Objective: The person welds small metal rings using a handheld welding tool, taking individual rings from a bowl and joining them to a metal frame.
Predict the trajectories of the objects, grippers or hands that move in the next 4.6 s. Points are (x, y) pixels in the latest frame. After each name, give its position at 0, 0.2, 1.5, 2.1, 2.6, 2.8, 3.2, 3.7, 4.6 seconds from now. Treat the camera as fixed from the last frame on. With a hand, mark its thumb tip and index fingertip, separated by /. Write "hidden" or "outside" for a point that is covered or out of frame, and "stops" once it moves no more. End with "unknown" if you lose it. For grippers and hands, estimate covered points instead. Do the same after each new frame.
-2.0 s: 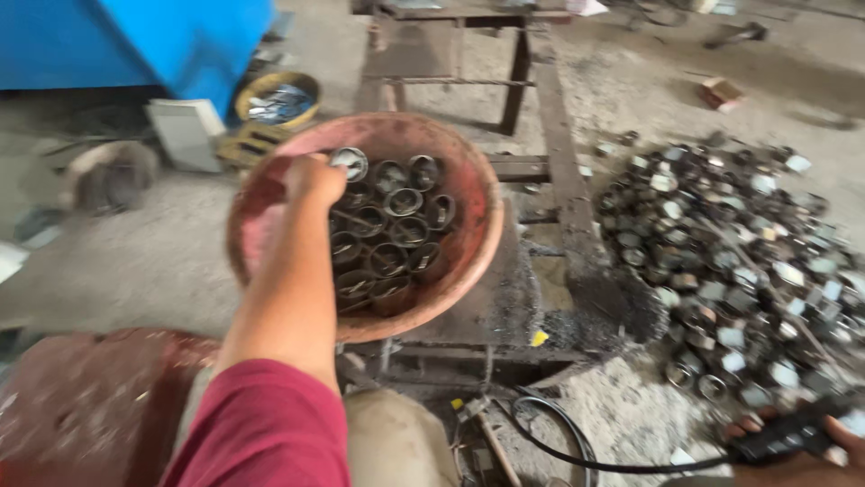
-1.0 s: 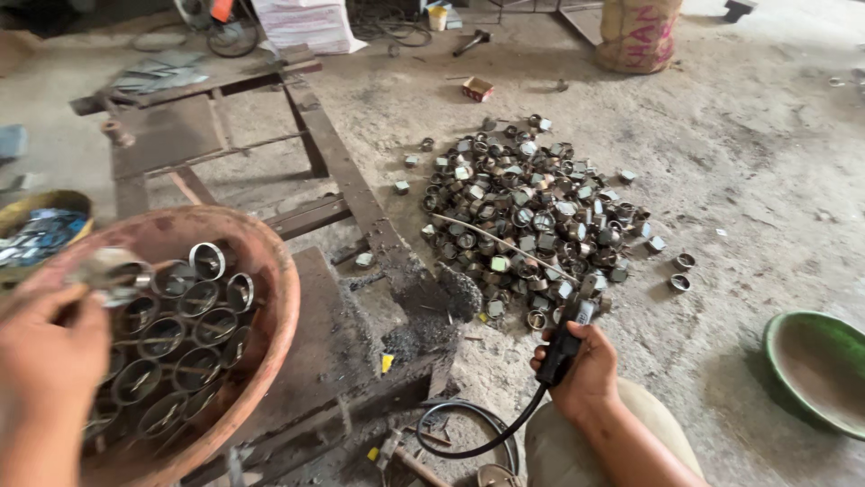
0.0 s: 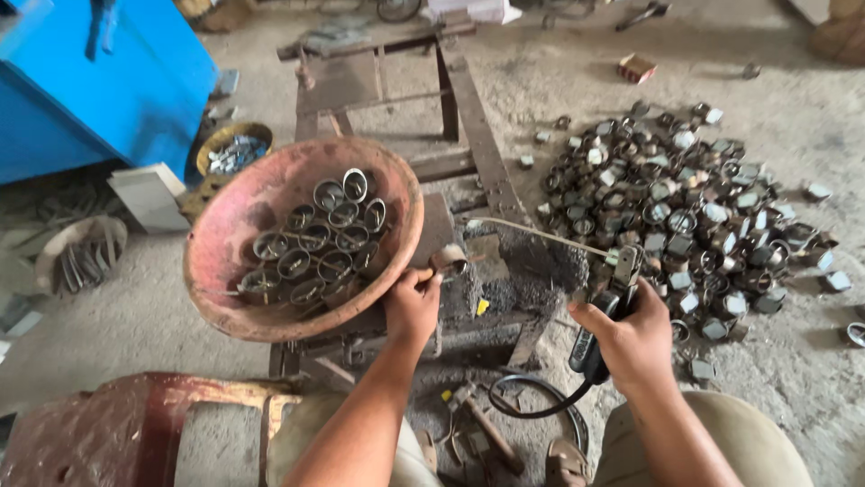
black welding electrode holder: (608, 308) (627, 310) (629, 309) (625, 307) (628, 303) (628, 305) (624, 305) (624, 306) (703, 304)
small metal ring with pin: (450, 260) (457, 266) (444, 260) (445, 259) (447, 257) (448, 258) (446, 258) (447, 256) (482, 312)
left hand: (438, 279)/(430, 276) (443, 278)/(436, 276) (423, 274)/(425, 265) (424, 274)/(424, 263) (424, 274)/(420, 261) (425, 277)/(419, 265) (427, 276)/(420, 263) (427, 274)/(419, 263) (469, 291)/(468, 293)
right hand: (578, 305)/(597, 287) (588, 314)/(616, 299) (598, 323)/(618, 297) (592, 325)/(617, 297) (595, 318)/(620, 301) (597, 322)/(621, 303) (595, 324)/(617, 306) (593, 323)/(616, 300) (665, 300)/(703, 286)

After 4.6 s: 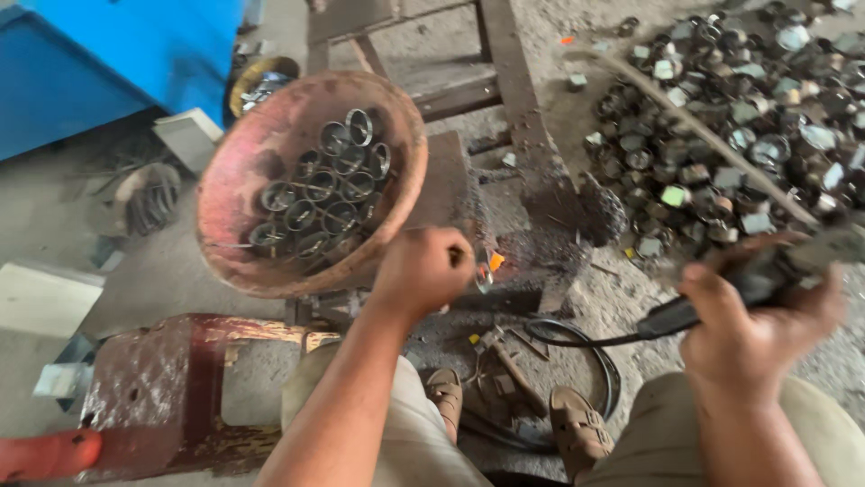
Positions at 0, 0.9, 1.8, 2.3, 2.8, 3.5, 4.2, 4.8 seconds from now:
black welding electrode holder: (757, 277) (712, 289) (702, 271) (685, 274) (670, 272) (647, 279) (648, 281) (643, 285)
small metal ring with pin: (358, 127) (358, 127) (353, 112) (471, 224) (458, 213) stops
left hand: (465, 252)/(466, 253) (338, 142)/(327, 129) (337, 117)/(333, 108) (457, 234)/(449, 226) (438, 233)/(429, 226) (430, 230)/(427, 215) stops
right hand: (703, 272)/(762, 252) (715, 268)/(706, 292) (671, 268)/(670, 268) (633, 281)/(676, 263) (624, 292)/(658, 254) (602, 304)/(644, 271) (605, 306)/(650, 277) (598, 308)/(650, 294)

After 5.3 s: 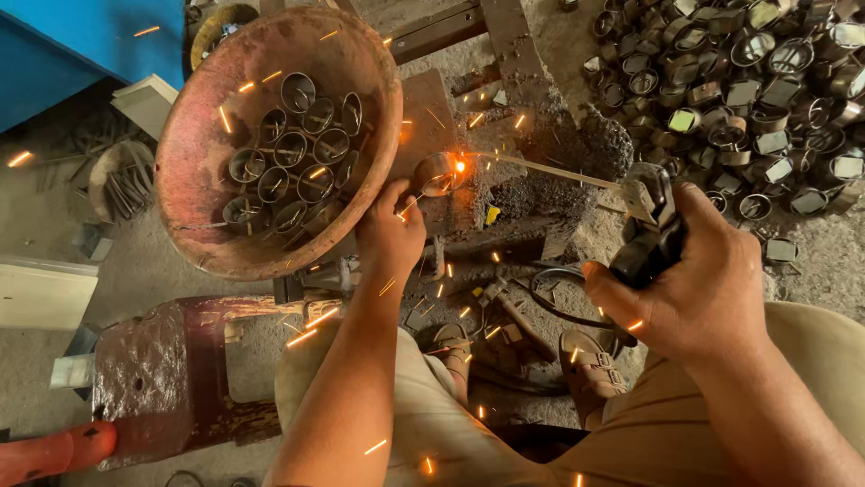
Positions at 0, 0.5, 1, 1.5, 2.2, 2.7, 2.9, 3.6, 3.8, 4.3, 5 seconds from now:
black welding electrode holder: (647, 239) (641, 245) (643, 239) (646, 234) (766, 241) (731, 266) (715, 269) (699, 260) (693, 262) (706, 229) (658, 227)
small metal ring with pin: (437, 174) (436, 175) (438, 172) (437, 173) (459, 203) hidden hidden hidden hidden hidden hidden
small metal ring with pin: (242, 212) (242, 212) (242, 212) (242, 212) (242, 212) (242, 212) (242, 212) (304, 206) (323, 204) (373, 198) (444, 185)
left hand: (414, 201)/(406, 186) (414, 201)/(408, 191) (413, 198)/(404, 188) (415, 198)/(404, 190) (454, 201)/(441, 213) (498, 163)/(471, 110) (363, 175)/(349, 158) (255, 222)/(227, 227) (242, 219)/(215, 210) (354, 223)/(340, 225) (418, 208)/(418, 199)
right hand: (600, 268)/(652, 246) (595, 268)/(647, 236) (591, 269)/(648, 210) (596, 266)/(645, 233) (676, 226)/(727, 202) (706, 247)/(720, 242) (706, 254)/(713, 252) (724, 235)/(713, 241) (709, 241)/(698, 251) (648, 232)/(690, 214) (609, 256)/(648, 212)

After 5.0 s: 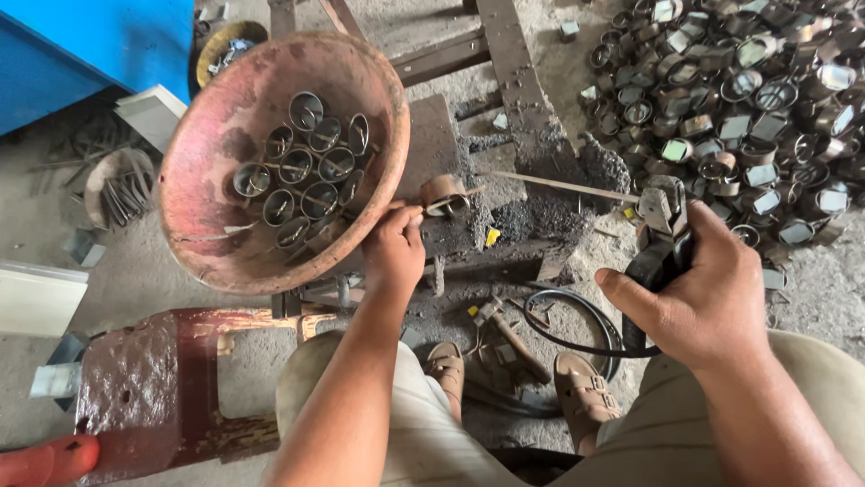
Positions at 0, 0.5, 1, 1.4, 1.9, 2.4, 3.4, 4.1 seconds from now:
black welding electrode holder: (660, 248) (645, 257) (641, 261) (639, 259) (641, 248) (630, 252) (650, 243) (685, 236)
left hand: (417, 218)/(417, 210) (410, 214)/(408, 199) (411, 211)/(401, 201) (408, 215)/(404, 198) (411, 213)/(407, 198) (411, 217)/(406, 202) (409, 219)/(402, 201) (417, 219)/(411, 214)
right hand: (611, 274)/(650, 232) (594, 287)/(636, 248) (594, 288)/(641, 257) (593, 287)/(639, 254) (589, 277)/(627, 236) (584, 279)/(630, 249) (599, 270)/(638, 243) (623, 249)/(668, 239)

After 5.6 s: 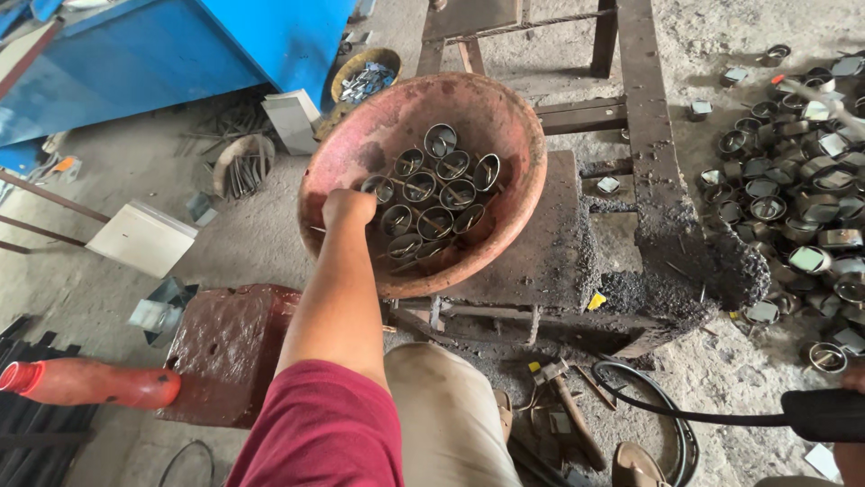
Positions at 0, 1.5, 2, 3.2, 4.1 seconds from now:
black welding electrode holder: (831, 413) outside (854, 370) (817, 359) (817, 351)
small metal ring with pin: (376, 191) (566, 240) (574, 249) (569, 237) (567, 236)
left hand: (374, 194)/(352, 204) (532, 269)/(516, 262) (535, 261)/(535, 258) (526, 252)/(527, 233) (527, 249)/(526, 229)
right hand: (846, 387)/(846, 396) (847, 357)/outside (782, 376)/(841, 365) (748, 377)/(801, 331) (751, 368)/(804, 339)

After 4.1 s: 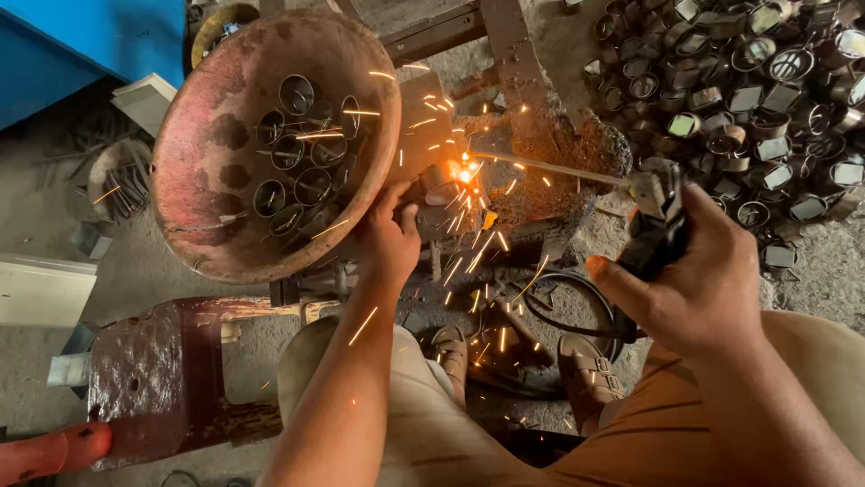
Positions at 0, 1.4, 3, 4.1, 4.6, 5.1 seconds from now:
black welding electrode holder: (651, 233) (637, 242) (723, 278) (713, 255) (700, 224) (669, 227)
small metal ring with pin: (286, 152) (286, 152) (286, 152) (251, 123) (478, 195) (456, 180)
left hand: (414, 206)/(407, 186) (415, 210)/(405, 187) (293, 155)/(273, 163) (246, 135)/(238, 122) (456, 213)/(445, 199) (423, 203)/(425, 188)
right hand: (603, 265)/(642, 225) (593, 272)/(632, 241) (750, 247)/(736, 260) (697, 233)/(693, 251) (639, 235)/(680, 215) (616, 252)/(654, 203)

